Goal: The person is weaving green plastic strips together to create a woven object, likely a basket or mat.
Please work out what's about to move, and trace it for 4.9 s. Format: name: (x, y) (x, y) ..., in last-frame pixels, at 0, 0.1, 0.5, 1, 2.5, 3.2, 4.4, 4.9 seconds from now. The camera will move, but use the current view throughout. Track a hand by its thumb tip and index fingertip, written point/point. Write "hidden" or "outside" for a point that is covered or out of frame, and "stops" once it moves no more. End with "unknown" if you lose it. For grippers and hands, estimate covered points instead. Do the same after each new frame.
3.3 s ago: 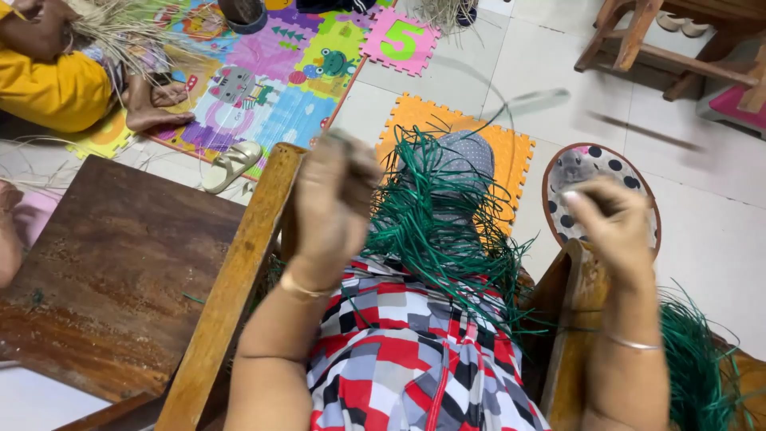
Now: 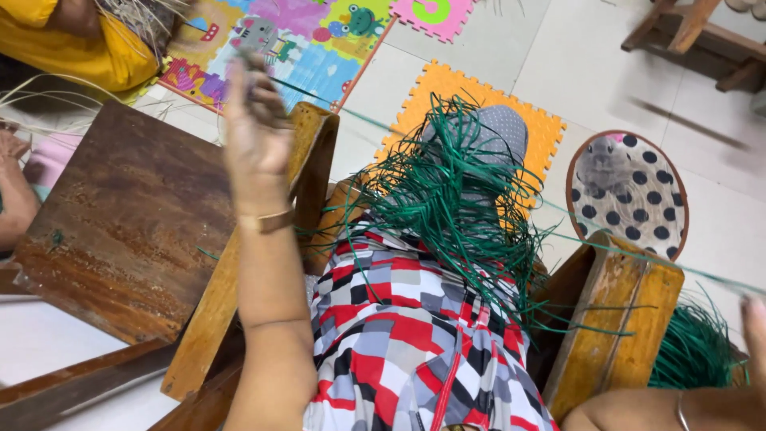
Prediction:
green woven piece with loose ends: (437, 192) (437, 192) (437, 192) (441, 200) (439, 202) stops
single green strip: (503, 186) (461, 159) (425, 170) (436, 182) (464, 173) (439, 172) hidden hidden
left hand: (235, 66)/(243, 51) (143, 73)/(151, 45) (368, 138)/(362, 109) (437, 180)/(435, 181) (426, 184)/(426, 191) (430, 184)/(434, 186) (438, 189)/(431, 190) (434, 184)/(434, 188)

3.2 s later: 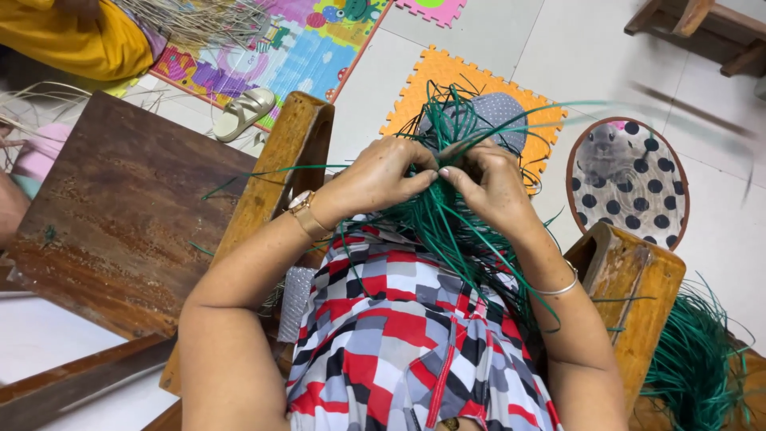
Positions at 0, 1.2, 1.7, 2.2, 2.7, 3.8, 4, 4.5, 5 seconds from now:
left hand: (432, 174)/(435, 177) (440, 179)/(433, 180) (436, 174)/(436, 179) (444, 188)/(439, 183) (441, 173)/(438, 180) (434, 180)/(421, 183) (436, 186)/(423, 193) (422, 143)/(416, 152) (335, 105)/(357, 113)
right hand: (439, 168)/(452, 169) (445, 177)/(447, 173) (443, 179)/(445, 180) (452, 169)/(448, 170) (443, 213)/(448, 216) (643, 286)/(646, 223) (447, 268)/(479, 200) (434, 260)/(442, 254) outside

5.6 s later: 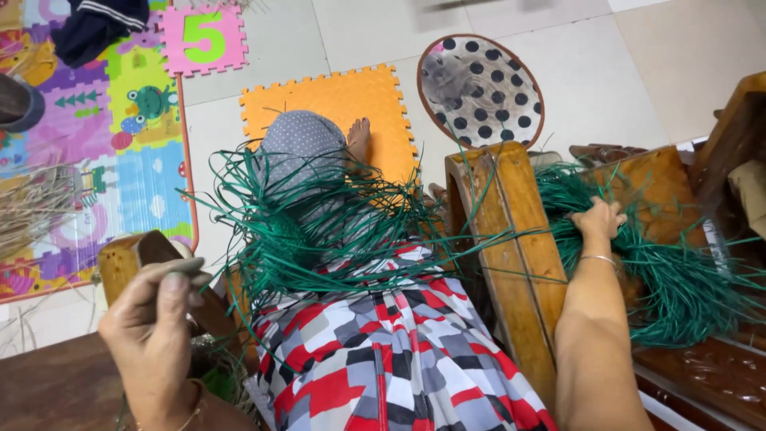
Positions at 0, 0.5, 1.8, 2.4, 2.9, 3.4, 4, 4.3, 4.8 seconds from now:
bundle of green strips: (634, 251) (730, 143) (513, 153) (490, 164) (617, 152) (362, 418) stops
single green strip: hidden hidden hidden (390, 206) (126, 234) (175, 229) (239, 222) (246, 212) (254, 157)
left hand: (178, 271)/(194, 262) (288, 254)/(300, 250) (381, 204)/(381, 196) (378, 209)/(393, 217) outside (46, 282)/(47, 269) (233, 230)/(229, 225) (244, 228)/(238, 224) (200, 253)/(199, 254)
right hand: (566, 213)/(594, 199) (743, 172)/(751, 162) (514, 175)/(521, 165) (528, 177)/(537, 153) (640, 151)/(649, 158) (447, 173)/(438, 147) (257, 216)/(245, 214) (259, 202)/(256, 201) (306, 78)/(313, 74)

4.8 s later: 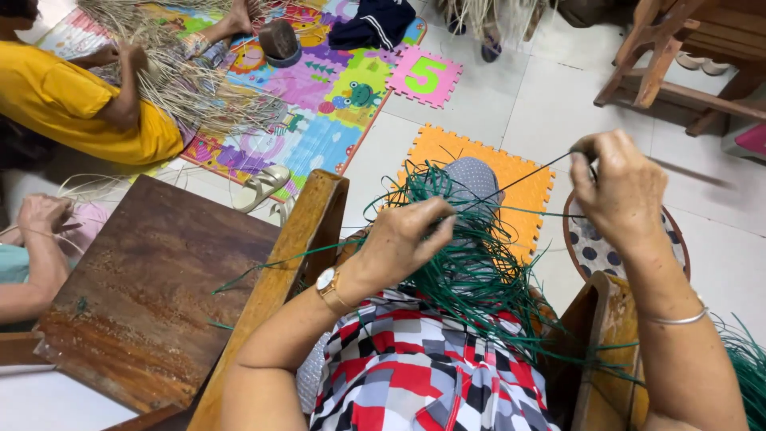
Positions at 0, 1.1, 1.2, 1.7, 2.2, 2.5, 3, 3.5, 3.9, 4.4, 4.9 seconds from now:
single green strip: (515, 183) (571, 207) (527, 211) (490, 240) (512, 205) (527, 212) (574, 239) (600, 241) (497, 245) (499, 244) (483, 232)
left hand: (452, 221)/(450, 221) (435, 232)/(434, 228) (462, 233)/(463, 235) (484, 238)/(485, 249) (477, 242)/(479, 251) (456, 262)/(454, 275) (422, 289)/(411, 305) (423, 279)/(419, 291) (487, 247)/(493, 246) (492, 242)/(498, 242) (459, 203)/(457, 196)

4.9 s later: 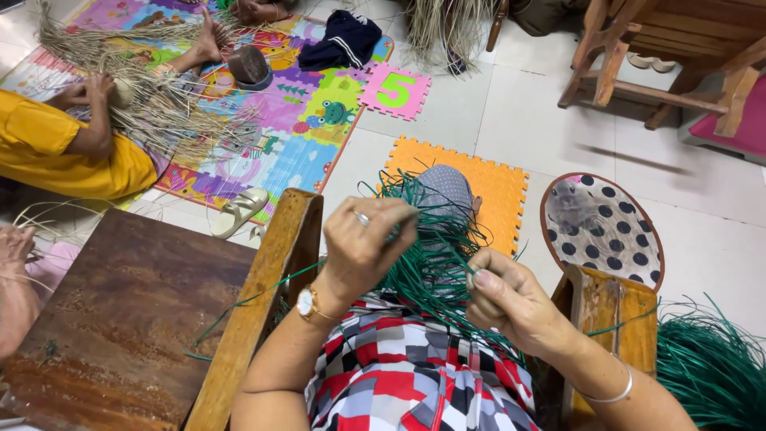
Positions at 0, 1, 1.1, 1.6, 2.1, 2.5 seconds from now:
single green strip: (443, 242) (442, 244) (441, 245) (450, 272) (454, 279) (460, 273)
left hand: (417, 216)/(414, 210) (242, 169)/(242, 171) (242, 172)/(241, 175) (249, 201)/(248, 201) (447, 274)/(429, 294) (450, 263)/(453, 269)
right hand: (480, 276)/(472, 286) (645, 322)/(621, 330) (651, 321)/(625, 330) (631, 351)/(656, 343) (473, 289)/(461, 286) (467, 294)/(471, 289)

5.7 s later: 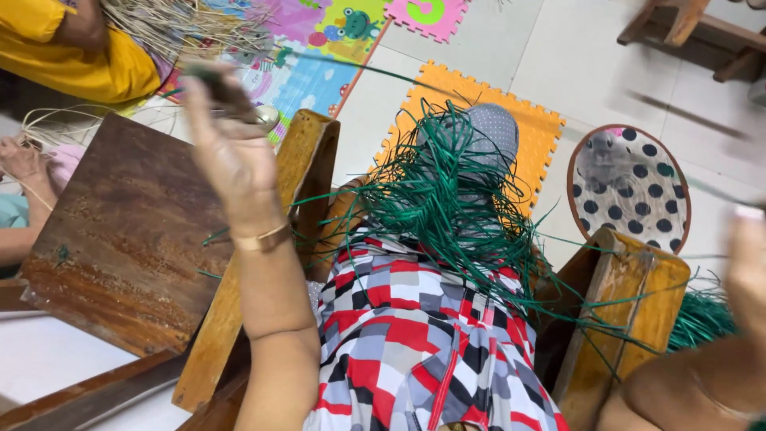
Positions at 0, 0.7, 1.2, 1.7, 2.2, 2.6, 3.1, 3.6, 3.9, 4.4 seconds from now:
single green strip: (479, 102) (452, 182) hidden hidden hidden hidden hidden hidden hidden hidden
left hand: (191, 86)/(195, 65) (450, 175)/(438, 190) (447, 190)/(442, 193) (440, 187)/(433, 196) (435, 187)/(427, 199) (433, 191)/(432, 199) (437, 190)/(436, 196) (433, 192)/(436, 196) (431, 193)/(426, 200) (437, 200)/(433, 203)
right hand: (728, 234)/(748, 209) (459, 185)/(459, 192) (456, 190)/(460, 197) (451, 218)/(454, 188) (441, 197)/(440, 190) (441, 186)/(442, 184) (447, 201)/(439, 201) (454, 207)/(451, 209) (421, 246)/(432, 250) (425, 280)/(449, 256)

